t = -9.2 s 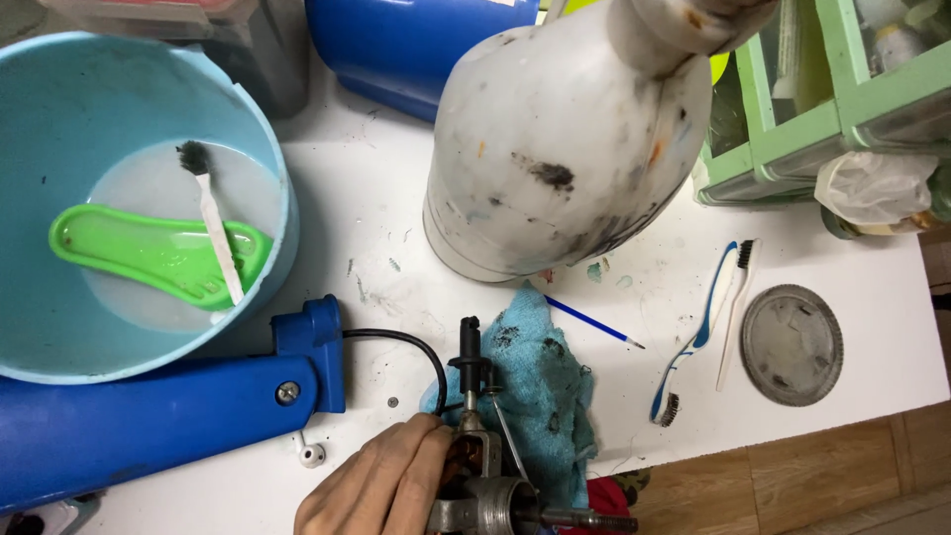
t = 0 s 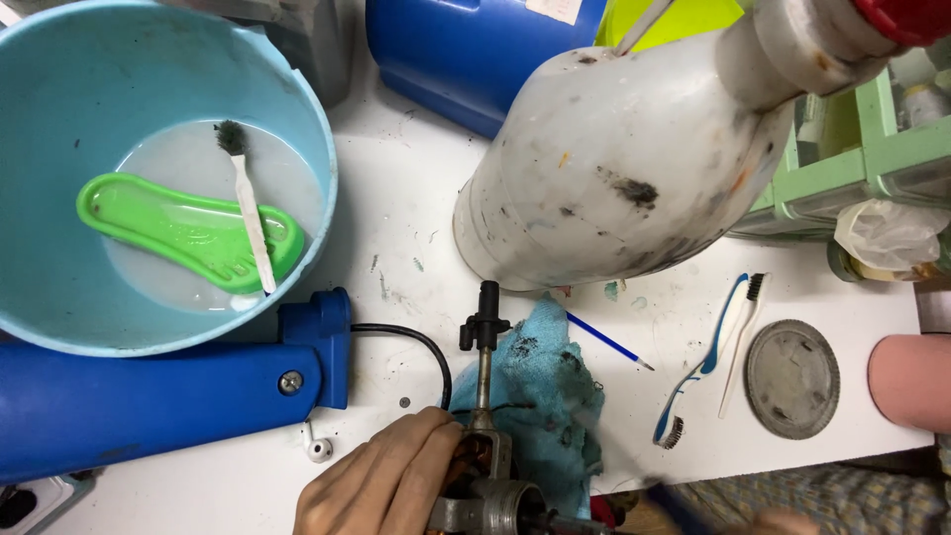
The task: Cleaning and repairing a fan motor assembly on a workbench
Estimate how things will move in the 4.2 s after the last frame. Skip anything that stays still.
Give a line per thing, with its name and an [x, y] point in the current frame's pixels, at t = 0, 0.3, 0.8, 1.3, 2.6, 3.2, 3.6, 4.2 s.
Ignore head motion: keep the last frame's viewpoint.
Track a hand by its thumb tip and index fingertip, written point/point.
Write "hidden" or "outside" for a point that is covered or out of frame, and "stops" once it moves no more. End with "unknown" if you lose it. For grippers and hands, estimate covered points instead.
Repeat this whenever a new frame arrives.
metal fan motor with copper windings: [478, 490] [472, 495] [432, 487] [423, 487] [389, 476] [384, 475] [398, 482] [397, 485]
black plastic shaft fitting: [486, 320] [516, 333] [517, 339] [525, 340] [678, 394] [669, 348] [646, 277] [651, 279]
screwdriver with dark blue handle: [672, 505] [682, 348] [729, 321] stops
left hand: [458, 448]/[458, 428] [460, 465]/[456, 439] [412, 468]/[428, 452] [402, 473]/[422, 442] [362, 466]/[387, 462] [359, 462]/[381, 457] [376, 486]/[400, 452] [372, 488]/[401, 452]
right hand: [783, 508]/outside [704, 379]/[727, 358] [555, 362]/[518, 346] [538, 459]/[563, 454] [608, 414]/[617, 376] [616, 360]/[647, 323] [606, 301]/[628, 261] [561, 408]/[583, 367]

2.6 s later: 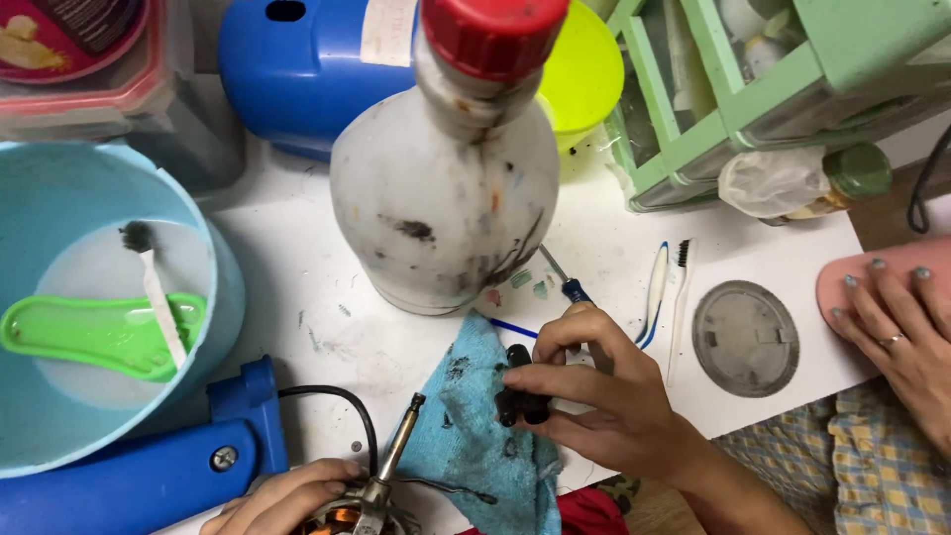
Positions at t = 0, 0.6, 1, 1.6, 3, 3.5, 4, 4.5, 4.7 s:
black plastic shaft fitting: [520, 388] [542, 341] [541, 272] [529, 275] stops
stained light blue cloth: [475, 431] [475, 431] [475, 431] [475, 431] [448, 427] [454, 438] [452, 429] stops
left hand: [327, 512]/[354, 502] [324, 509]/[349, 498] [330, 530]/[351, 491] [326, 533]/[351, 491] [353, 513]/[375, 505] [350, 502]/[372, 503] [356, 507]/[371, 503] [360, 512]/[380, 501] [350, 508]/[380, 500]
right hand: [516, 413]/[510, 376] [534, 357]/[544, 317] [529, 300]/[539, 258] [498, 413]/[514, 368] [429, 422]/[446, 410] [422, 395]/[424, 405] [463, 376]/[452, 364] [457, 414]/[433, 393] [451, 420]/[432, 403]

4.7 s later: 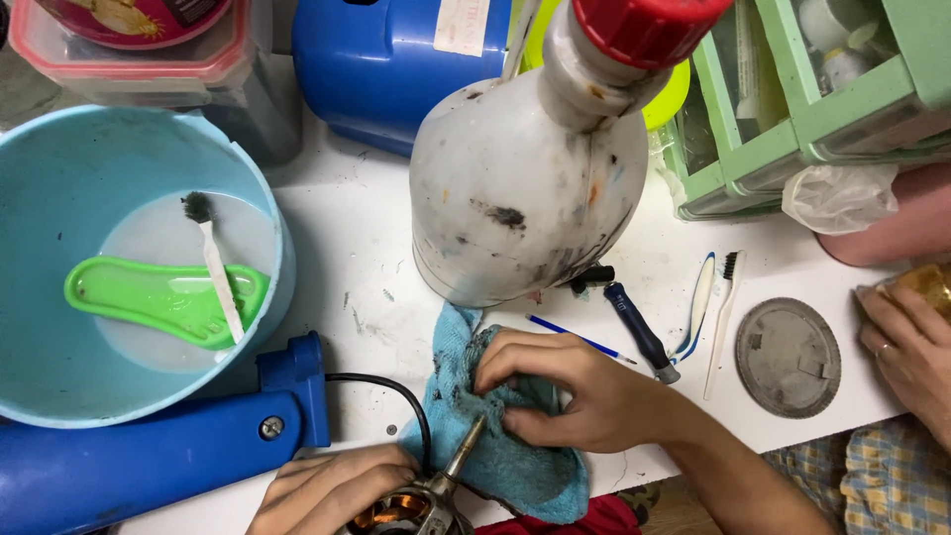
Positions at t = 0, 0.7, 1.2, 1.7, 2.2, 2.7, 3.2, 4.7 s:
metal fan motor with copper windings: [410, 513] [417, 510] [412, 508] [404, 509] [404, 514] [400, 514] [389, 520] [382, 528]
stained light blue cloth: [498, 424] [502, 429] [502, 441] [507, 400] [492, 428] [500, 435] [509, 398] [481, 425]
left hand: [398, 492]/[421, 488] [402, 499]/[423, 488] [391, 492]/[416, 481] [398, 490]/[407, 481] [393, 493]/[412, 497] [386, 516]/[404, 474] [372, 515]/[391, 478] [372, 525]/[393, 487]
right hand: [500, 415]/[480, 396] [498, 411]/[479, 418] [462, 373]/[506, 406] [551, 327]/[525, 323] [490, 414]/[476, 405] [472, 380]/[518, 400] [565, 334]/[541, 351] [476, 388]/[472, 396]

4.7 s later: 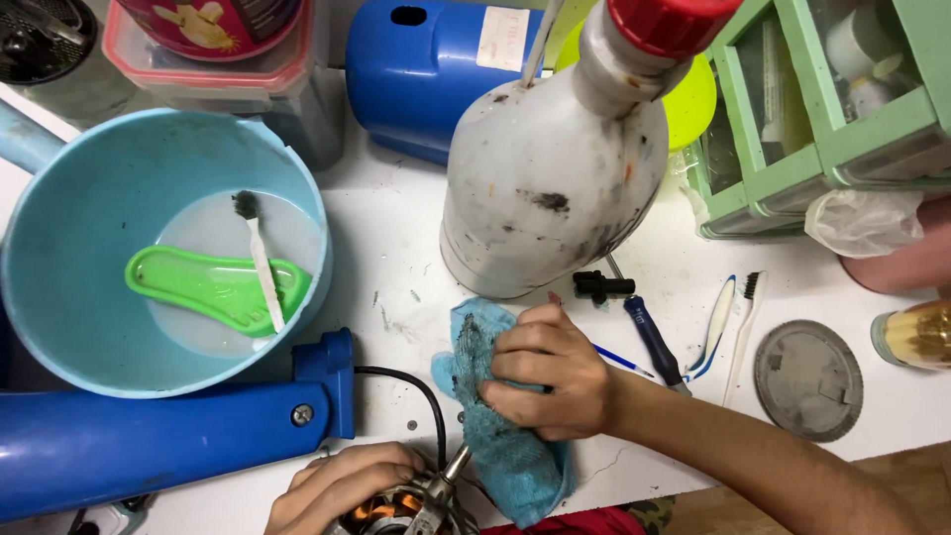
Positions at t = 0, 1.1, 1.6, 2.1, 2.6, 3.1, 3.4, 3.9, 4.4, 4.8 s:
metal fan motor with copper windings: [404, 510] [412, 508] [444, 509] [448, 509] [444, 512] [447, 505] [446, 502] [448, 508] [441, 511] [434, 516]
stained light blue cloth: [501, 419] [500, 413] [524, 421] [523, 418] [521, 421] [523, 421] [517, 417] [514, 428] [525, 445] [542, 388]
left hand: [395, 506]/[415, 473] [402, 499]/[421, 468] [435, 500]/[441, 484] [449, 496]/[447, 477] [440, 499]/[445, 475] [444, 501]/[450, 469] [444, 497]/[447, 467] [435, 508]/[450, 472] [434, 513]/[440, 476] [437, 512]/[438, 485]
right hand: [497, 384]/[493, 392] [498, 391]/[502, 411] [504, 420]/[541, 418] [527, 407]/[506, 398] [537, 378]/[501, 402] [517, 410]/[542, 410] [511, 398]/[512, 405] [505, 423]/[513, 442] [493, 429]/[503, 420] [577, 345]/[547, 340]

